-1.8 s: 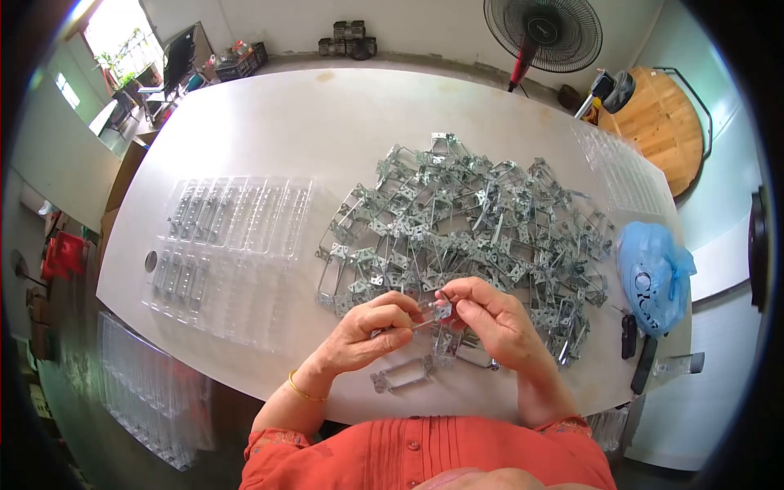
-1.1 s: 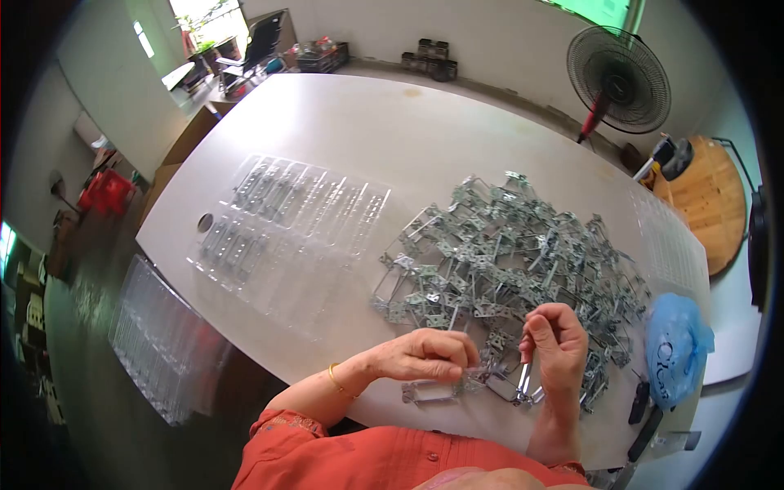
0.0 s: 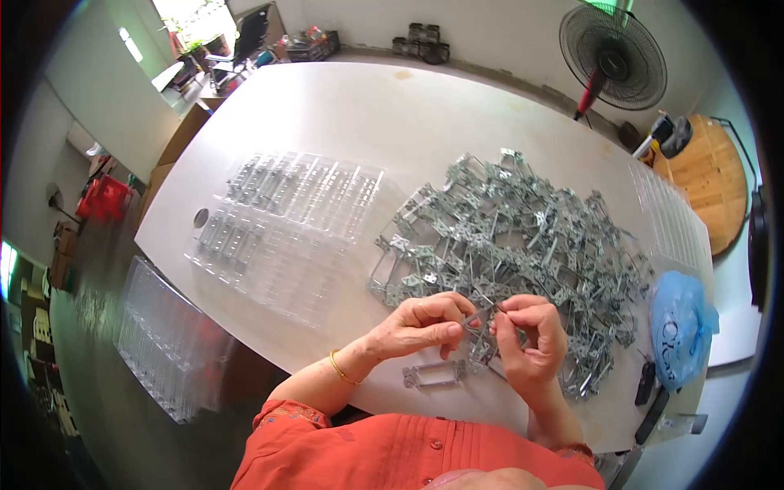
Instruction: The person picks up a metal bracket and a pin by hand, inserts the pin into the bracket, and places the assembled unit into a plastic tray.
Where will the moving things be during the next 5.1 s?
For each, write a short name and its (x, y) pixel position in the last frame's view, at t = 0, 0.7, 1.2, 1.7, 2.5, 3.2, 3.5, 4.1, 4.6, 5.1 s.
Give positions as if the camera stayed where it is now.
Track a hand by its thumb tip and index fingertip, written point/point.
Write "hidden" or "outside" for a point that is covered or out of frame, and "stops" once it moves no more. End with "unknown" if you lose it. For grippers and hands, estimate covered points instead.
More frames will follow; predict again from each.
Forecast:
metal frame bracket: (468, 322) (470, 319) (454, 304) (445, 299) (471, 307) (468, 300) (470, 299) (474, 315) (472, 325) (464, 337)
thin metal pin: (490, 303) (496, 315) (494, 314) (475, 304) (511, 298) (507, 295) (508, 295) (502, 297) (503, 311) hidden
left hand: (460, 328)/(459, 339) (464, 338)/(464, 335) (453, 325)/(458, 274) (447, 329)/(451, 275) (447, 299)/(460, 297) (446, 293)/(454, 303) (454, 311)/(457, 306) (461, 321)/(461, 319) (468, 337)/(466, 333) (462, 342)/(463, 342)
right hand: (499, 321)/(513, 318) (503, 317)/(501, 311) (501, 317)/(500, 314) (479, 315)/(483, 310) (506, 302)/(516, 296) (510, 300)/(511, 297) (512, 302)/(514, 302) (507, 307)/(500, 297) (500, 319)/(505, 321) (527, 303)/(530, 308)

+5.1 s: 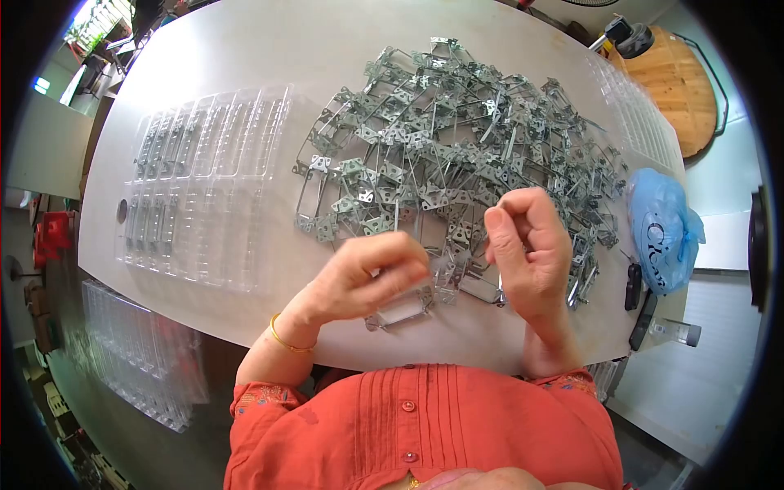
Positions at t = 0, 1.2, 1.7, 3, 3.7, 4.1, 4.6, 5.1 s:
metal frame bracket: (419, 269) (417, 233) (397, 218) (407, 237) (435, 228) (436, 251) (399, 226) (177, 215)
thin metal pin: hidden (453, 216) (450, 219) (441, 224) (474, 211) (472, 245) (408, 319) (361, 367)
left hand: (417, 277)/(419, 275) (400, 241)/(413, 252) (382, 221)/(394, 233) (388, 221)/(400, 240) (388, 222)/(409, 223) (399, 242)/(410, 246) (370, 222)/(381, 227) (168, 232)/(167, 237)
right hand: (494, 215)/(499, 221) (453, 229)/(465, 223) (452, 236)/(464, 226) (453, 236)/(466, 230) (489, 220)/(489, 213) (488, 248)/(490, 235) (503, 240)/(502, 240) (374, 367)/(377, 365)

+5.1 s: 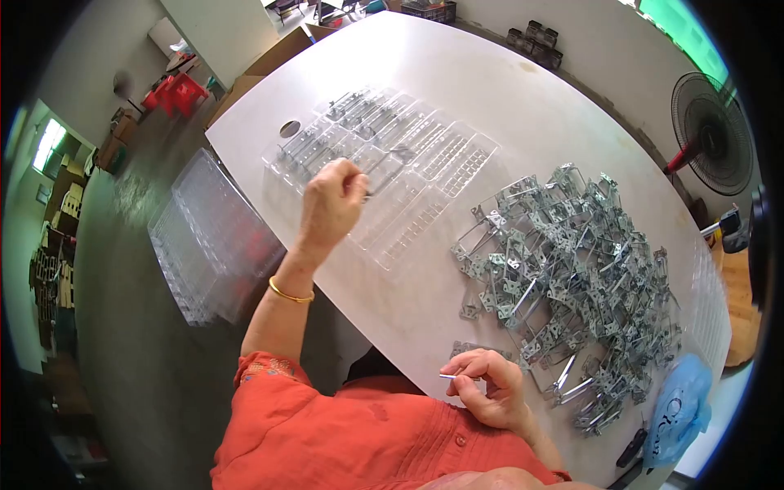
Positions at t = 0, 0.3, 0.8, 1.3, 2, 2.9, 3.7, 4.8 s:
metal frame bracket: (381, 173) (348, 172) (349, 172) (361, 178) stops
metal frame bracket: (481, 352) (481, 352) (481, 352) (481, 352) (483, 358) (540, 350) (538, 330) (539, 333)
thin metal pin: (451, 376) (445, 378) (442, 381) (519, 363) (560, 370) (591, 350) (577, 323) (563, 331)
left hand: (364, 177)/(358, 180) (339, 175)/(334, 178) (345, 182)/(339, 182) (393, 217)/(391, 213) (473, 371)/(492, 349) (559, 334)/(555, 358) (551, 304)/(548, 345) (537, 349)/(545, 323)
right hand: (460, 382)/(465, 381) (451, 384)/(458, 382) (450, 385)/(458, 384) (532, 366)/(537, 367) (561, 370)/(568, 371) (591, 356)/(596, 349) (574, 329)/(587, 321) (563, 340)/(565, 317)

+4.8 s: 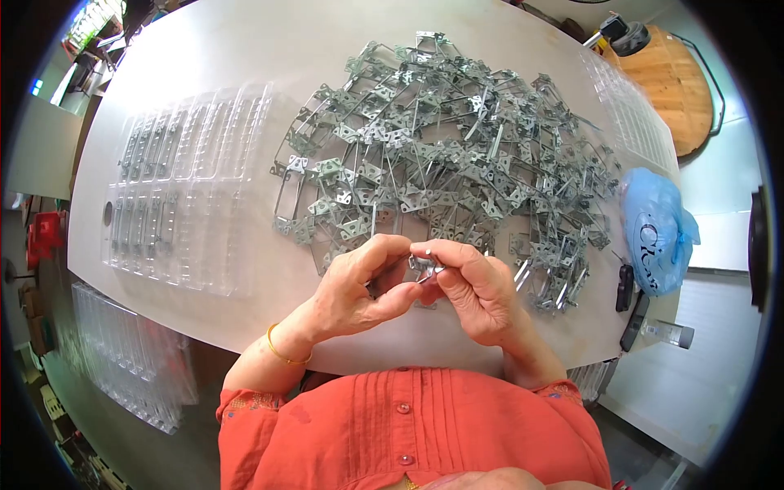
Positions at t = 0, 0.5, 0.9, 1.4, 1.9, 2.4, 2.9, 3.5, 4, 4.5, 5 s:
metal frame bracket: (410, 271) (422, 268) (428, 281) (390, 267) (404, 265) (424, 274) (432, 308) (389, 275) (384, 283) (387, 284) (331, 235)
thin metal pin: (432, 261) (438, 265) (445, 275) (457, 249) (438, 252) (446, 254) (450, 277) (463, 256) (424, 251) (422, 260) (397, 239)
left hand: (419, 290)/(413, 252) (419, 292)/(419, 255) (421, 305)/(426, 269) (386, 257)/(414, 257) (394, 261)/(420, 261) (417, 291)/(422, 262) (415, 332)/(432, 299) (372, 252)/(415, 265) (373, 262)/(409, 270) (397, 303)/(406, 256) (351, 266)/(332, 198)
right hand: (440, 271)/(424, 243) (441, 275)/(447, 264) (446, 279)/(456, 276) (462, 262)/(463, 253) (450, 263)/(451, 251) (450, 266)/(450, 248) (462, 279)/(448, 281) (477, 260)/(483, 252) (430, 261)/(440, 252) (439, 261)/(450, 269) (422, 239)/(420, 234)

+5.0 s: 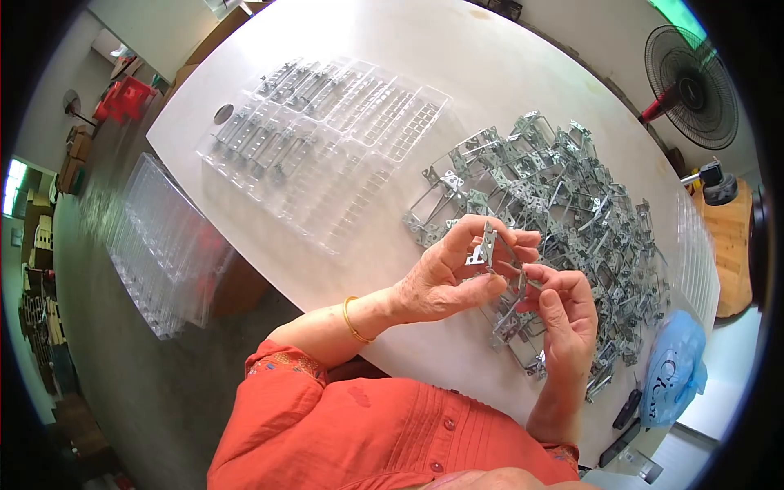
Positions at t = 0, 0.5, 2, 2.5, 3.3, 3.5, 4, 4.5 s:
metal frame bracket: (496, 255) (518, 284) (527, 289) (521, 297) (517, 273) (519, 275) (525, 286) (518, 304)
thin metal pin: (530, 282) (548, 275) (559, 277) (555, 279) (574, 283) (567, 276) (559, 272) (560, 313)
left hand: (500, 285)/(514, 228) (509, 321)/(536, 265) (510, 303)/(511, 304) (509, 310)/(509, 309) (500, 261)/(498, 281) (501, 261)/(500, 279) (503, 285)/(508, 299) (498, 291)/(491, 312)
right hand: (551, 289)/(547, 286) (560, 283)/(560, 279) (562, 291)/(568, 298) (563, 290)/(560, 284) (577, 291)/(591, 282) (569, 291)/(584, 286) (559, 289)/(571, 291) (546, 325)/(559, 292)

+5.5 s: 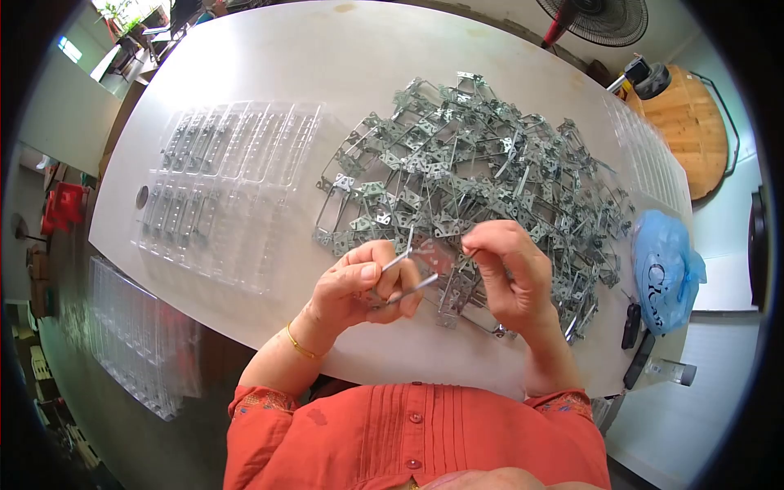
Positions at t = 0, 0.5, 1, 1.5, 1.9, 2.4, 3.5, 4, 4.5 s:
metal frame bracket: (408, 273) (419, 261) (433, 274) (430, 270) (432, 279) (455, 240) (234, 152) (215, 142) (224, 136)
thin metal pin: (468, 256) (459, 249) (471, 261) (479, 263) (467, 291) (503, 246) (495, 267) (472, 278) (466, 273)
left hand: (371, 263)/(377, 292) (394, 269)/(401, 268) (416, 290)/(415, 279) (416, 286)/(413, 270) (424, 301)/(421, 275) (410, 265)/(414, 215) (221, 175)/(227, 171) (209, 155)/(213, 155) (220, 153)/(221, 150)
right hand: (474, 255)/(471, 244) (481, 271)/(473, 252) (477, 275)/(474, 265) (487, 274)/(481, 275) (471, 289)/(466, 284) (512, 255)/(503, 251) (504, 275)/(495, 265) (483, 283)/(477, 277) (476, 278)/(472, 273)

